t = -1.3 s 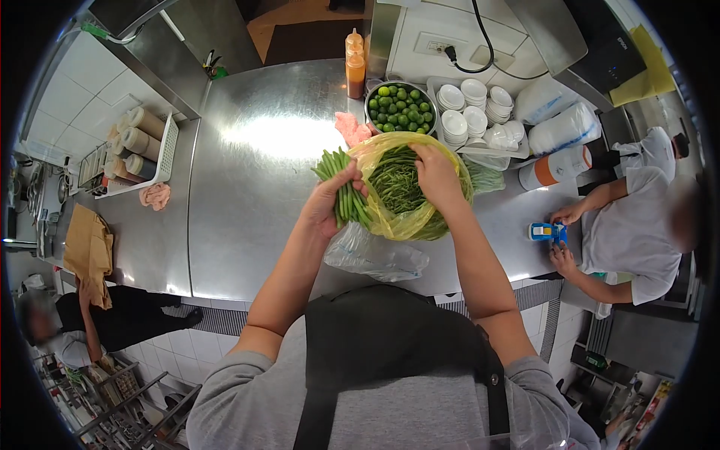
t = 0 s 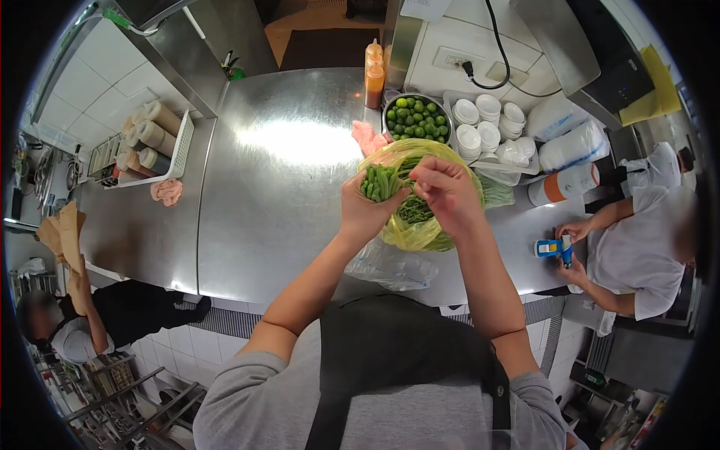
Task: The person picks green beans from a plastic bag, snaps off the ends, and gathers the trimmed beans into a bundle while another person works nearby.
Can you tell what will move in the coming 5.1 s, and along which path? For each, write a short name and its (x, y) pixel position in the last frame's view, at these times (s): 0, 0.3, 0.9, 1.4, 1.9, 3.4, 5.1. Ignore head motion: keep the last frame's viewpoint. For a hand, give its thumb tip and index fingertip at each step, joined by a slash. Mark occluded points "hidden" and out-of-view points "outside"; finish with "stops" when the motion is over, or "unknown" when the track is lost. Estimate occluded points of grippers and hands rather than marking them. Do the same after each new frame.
bundle of green beans: (380, 183) (363, 184) (357, 182) (368, 193) (382, 203) (379, 159) (389, 172)
left hand: (406, 191)/(396, 181) (386, 172)/(375, 168) (381, 168)/(370, 168) (373, 172)/(374, 166) (398, 188)/(397, 181) (401, 148)/(391, 144) (418, 172)/(401, 159)
right hand: (413, 177)/(415, 175) (427, 178)/(427, 176) (396, 210)/(399, 205) (428, 170)/(425, 164) (423, 167)/(419, 162) (421, 176)/(416, 173) unknown

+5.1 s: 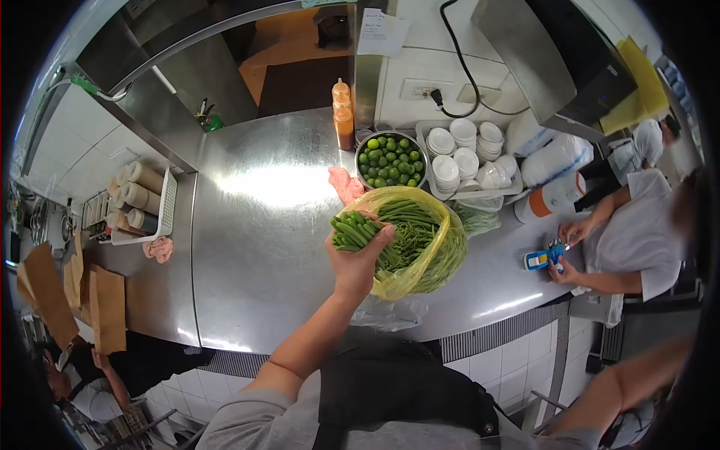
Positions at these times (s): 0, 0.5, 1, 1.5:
bundle of green beans: (359, 233) (374, 240) (379, 233) (355, 211)
left hand: (388, 229)/(370, 217) (392, 227)/(384, 217) (385, 209)/(388, 209) (366, 193)/(368, 190)

